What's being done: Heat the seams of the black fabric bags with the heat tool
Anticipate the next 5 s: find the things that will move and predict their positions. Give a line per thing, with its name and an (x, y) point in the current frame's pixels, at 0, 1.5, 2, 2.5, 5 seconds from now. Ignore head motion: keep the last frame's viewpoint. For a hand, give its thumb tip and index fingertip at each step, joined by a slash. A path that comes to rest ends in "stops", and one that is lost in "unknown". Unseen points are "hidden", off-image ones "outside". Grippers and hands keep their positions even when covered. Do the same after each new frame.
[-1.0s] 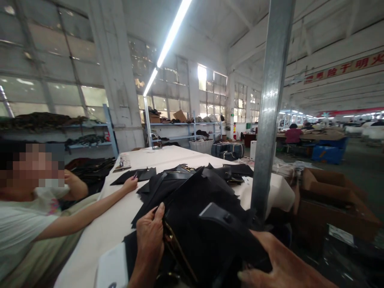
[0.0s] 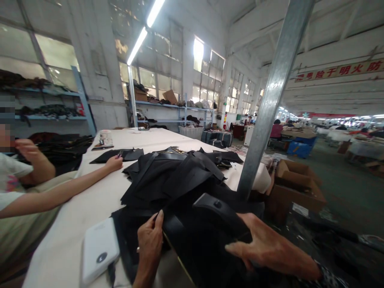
black handheld heat tool: (222, 218) hidden (217, 225) (285, 227) hidden
black fabric bag with gold zipper: (201, 244) (204, 245) (211, 257) (173, 195) (178, 232)
left hand: (165, 212)/(165, 213) (179, 227)/(178, 231) (187, 235)/(185, 236) (145, 148)/(136, 150) (159, 285)/(164, 267)

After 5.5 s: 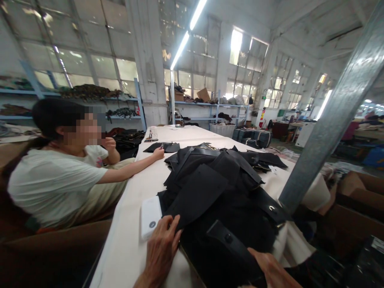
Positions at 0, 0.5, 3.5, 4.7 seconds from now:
black handheld heat tool: hidden (222, 252) outside outside
black fabric bag with gold zipper: (207, 216) (217, 219) outside outside
left hand: (178, 228)/(180, 223) (179, 220)/(179, 231) outside outside

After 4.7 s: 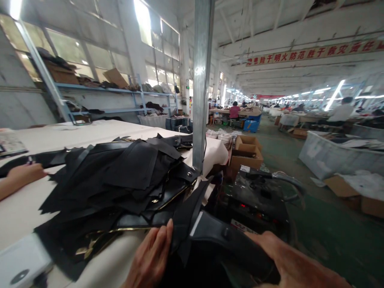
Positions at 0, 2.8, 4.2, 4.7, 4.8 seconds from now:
black handheld heat tool: (231, 246) (171, 162) (173, 181) (157, 189) (154, 191)
black fabric bag with gold zipper: (189, 248) (117, 176) (117, 176) (119, 176) (122, 177)
left hand: (162, 246)/(174, 226) (120, 208)/(127, 192) (134, 204)/(142, 195) (104, 204)/(101, 197) (87, 197)/(89, 196)
right hand: outside/(238, 237) (173, 170)/(177, 172) (181, 197)/(177, 192) (164, 203)/(161, 198) (160, 204)/(158, 196)

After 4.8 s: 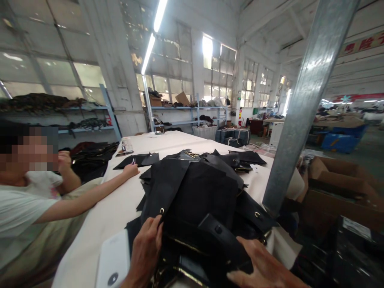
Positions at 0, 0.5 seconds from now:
black handheld heat tool: (224, 242) (228, 224)
black fabric bag with gold zipper: (189, 204) (190, 218)
left hand: (163, 223)/(163, 218) (156, 214)/(160, 214)
right hand: (238, 278)/(229, 253) (229, 263)/(227, 247)

